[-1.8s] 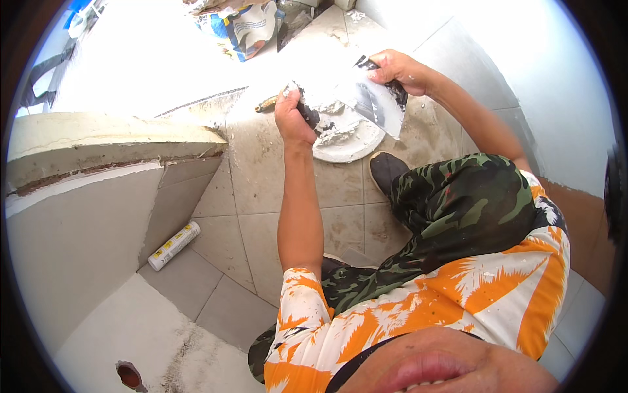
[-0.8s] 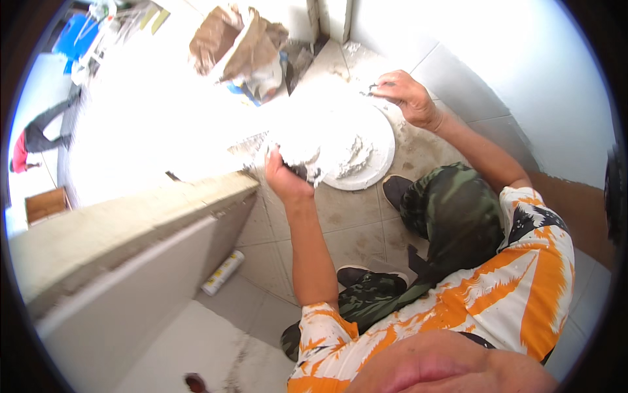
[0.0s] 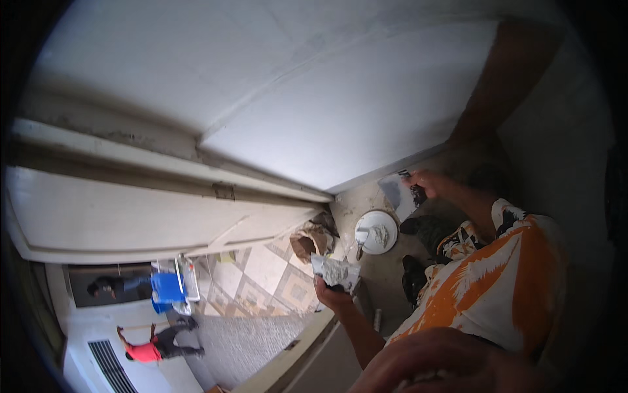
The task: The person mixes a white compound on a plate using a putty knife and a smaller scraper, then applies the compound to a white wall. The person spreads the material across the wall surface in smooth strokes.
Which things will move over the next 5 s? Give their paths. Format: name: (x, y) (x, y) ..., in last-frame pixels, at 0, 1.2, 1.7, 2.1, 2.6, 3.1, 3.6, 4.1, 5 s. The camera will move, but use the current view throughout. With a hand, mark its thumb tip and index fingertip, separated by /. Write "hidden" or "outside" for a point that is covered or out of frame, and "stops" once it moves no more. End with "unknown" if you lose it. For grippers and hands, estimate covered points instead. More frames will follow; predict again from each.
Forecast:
wide steel scraper heaped with white compound: (336, 272) (483, 99) (461, 94) (425, 136) (421, 134) (431, 127) (441, 112) (462, 104) (516, 43)
steel putty scraper with black grip: (401, 195) (506, 85) (486, 89) (444, 137) (434, 136) (446, 127) (469, 109) (490, 95) (554, 62)
dark green bucket: hidden (480, 182) (480, 182) (480, 182) (467, 181) (475, 157) (461, 159) stops
left hand: (317, 281)/(320, 268) (476, 78)/(482, 84) (457, 73)/(463, 82) (422, 121)/(426, 129) (418, 120)/(419, 128) (430, 111)/(431, 119) (437, 92)/(443, 99) (460, 80)/(468, 88) (524, 26)/(536, 47)
right hand: (401, 181)/(402, 183) (520, 114)/(524, 111) (518, 185)/(518, 189) (499, 169)/(498, 177) (490, 162)/(489, 167) (486, 129)/(486, 135) (513, 142)/(512, 143) (530, 196)/(527, 195) (540, 234)/(535, 236)

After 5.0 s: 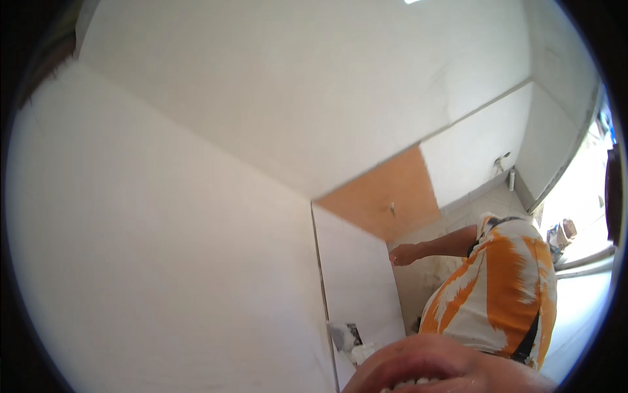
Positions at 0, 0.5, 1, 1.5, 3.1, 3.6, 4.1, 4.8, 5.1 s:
wide steel scraper heaped with white compound: (363, 354) (387, 364) (402, 380) outside (401, 385) (405, 389) (411, 387) (396, 388) (397, 385)
steel putty scraper with black grip: (344, 336) (356, 336) (363, 363) (360, 376) (359, 365) (361, 371) (370, 376) (336, 383) (339, 371)
left hand: (349, 359)/(349, 347) (359, 374)/(363, 357) (351, 383)/(350, 369) outside outside/(370, 392) outside/(377, 392) outside outside outside
right hand: (395, 259)/(397, 258) (394, 62)/(370, 53) (364, 254)/(319, 239) (466, 283)/(461, 283) unknown

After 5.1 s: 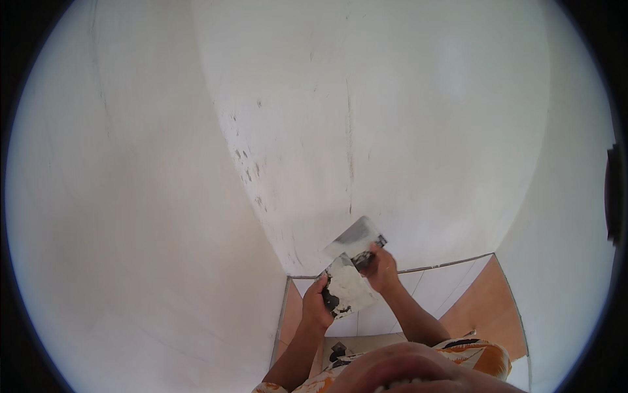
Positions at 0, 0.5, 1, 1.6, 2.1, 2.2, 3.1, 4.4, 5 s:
wide steel scraper heaped with white compound: (345, 289) (310, 233) (328, 257) (325, 221) (326, 223) (327, 224) (328, 227) (299, 300) (288, 314)
steel putty scraper with black grip: (356, 243) (356, 233) (359, 259) outside outside outside hidden (318, 100) outside
left hand: (321, 277)/(332, 272) (292, 214)/(300, 216) (318, 237)/(321, 242) (304, 202)/(312, 199) (308, 207)/(312, 210) (306, 207)/(311, 210) (309, 210)/(314, 210) (278, 297)/(289, 290) (267, 308)/(277, 301)
right hand: (374, 243)/(366, 243) (381, 233)/(357, 230) (378, 257)/(355, 261) outside outside outside outside (329, 111)/(310, 100) outside

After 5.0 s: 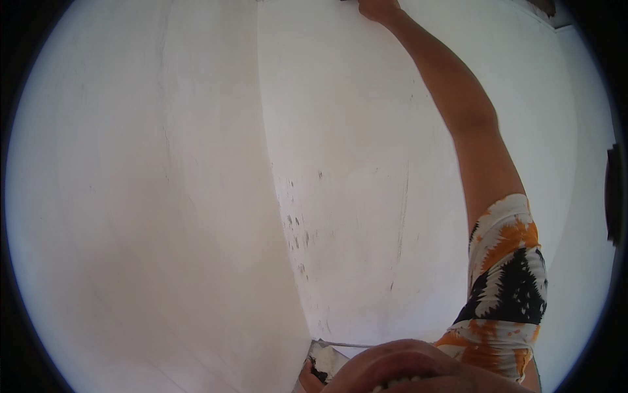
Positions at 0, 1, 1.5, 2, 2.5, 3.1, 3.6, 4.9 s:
wide steel scraper heaped with white compound: (327, 361) (325, 276) (354, 269) (349, 241) (350, 244) (351, 244) (345, 244) (330, 267)
steel putty scraper with black grip: (349, 2) (363, 274) (386, 252) outside outside outside (346, 29) (383, 147)
left hand: (305, 356)/(315, 349) (305, 269)/(316, 263) (342, 276)/(346, 267) (330, 238)/(336, 245) (329, 242)/(336, 253) (330, 242)/(337, 250) (325, 242)/(333, 249) (311, 264)/(320, 255)
right hand: (363, 1)/outside (390, 281)/(382, 273) (400, 239)/(395, 242) outside outside (393, 0)/outside (372, 32)/(353, 24) (395, 152)/(375, 140)

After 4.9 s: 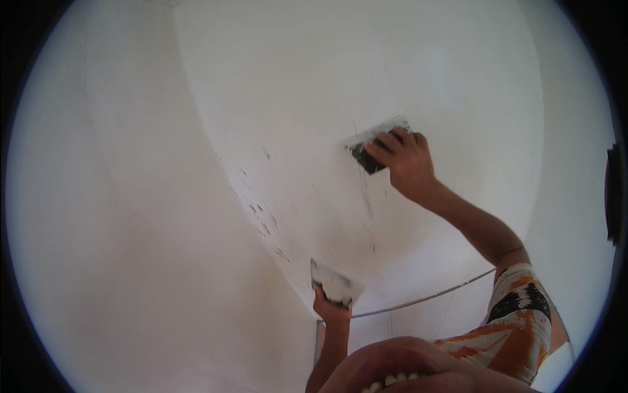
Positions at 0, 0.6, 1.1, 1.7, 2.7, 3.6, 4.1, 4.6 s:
wide steel scraper heaped with white compound: (335, 284) (315, 319) (324, 265) (319, 251) (334, 233) (336, 233) (337, 258) (335, 324)
steel putty scraper with black grip: (378, 143) (307, 78) (346, 215) (347, 264) hidden hidden (371, 150) hidden
left hand: (313, 285)/(322, 270) (301, 320)/(308, 311) (313, 269)/(319, 263) (311, 264)/(312, 249) (315, 231)/(321, 240) (316, 233)/(324, 234) (316, 258)/(325, 247) (321, 325)/(327, 319)
right hand: (394, 147)/(366, 135) (317, 83)/(303, 76) (349, 235)/(333, 216) (362, 254)/(357, 258) outside outside (386, 157)/(364, 153) (347, 10)/(331, 0)

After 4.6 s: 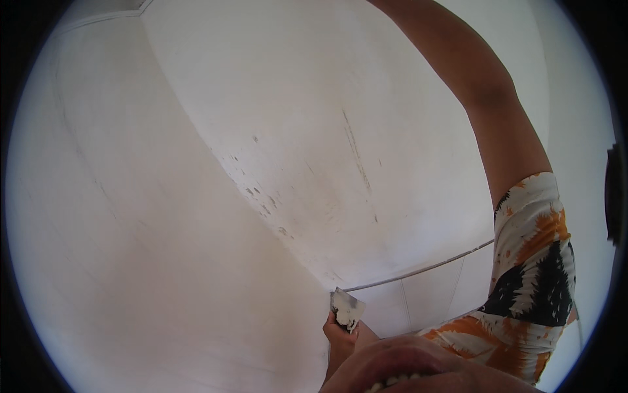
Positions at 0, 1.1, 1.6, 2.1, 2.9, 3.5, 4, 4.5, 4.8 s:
wide steel scraper heaped with white compound: (346, 309) (333, 235) (371, 243) (356, 262) (337, 254) (328, 230) (338, 223) stops
steel putty scraper with black grip: hidden (404, 240) (402, 253) (400, 195) (371, 245) (405, 156) (343, 50) outside (347, 89)
left hand: (332, 311)/(338, 304) (308, 245)/(314, 231) (367, 270)/(368, 243) (345, 271)/(349, 266) (317, 244)/(323, 244) (301, 231)/(310, 221) (311, 226)/(319, 216) stops
right hand: outside (412, 230)/(403, 233) (391, 241)/(387, 243) (410, 189)/(402, 192) (387, 246)/(368, 246) (412, 145)/(403, 138) outside outside (372, 94)/(340, 83)

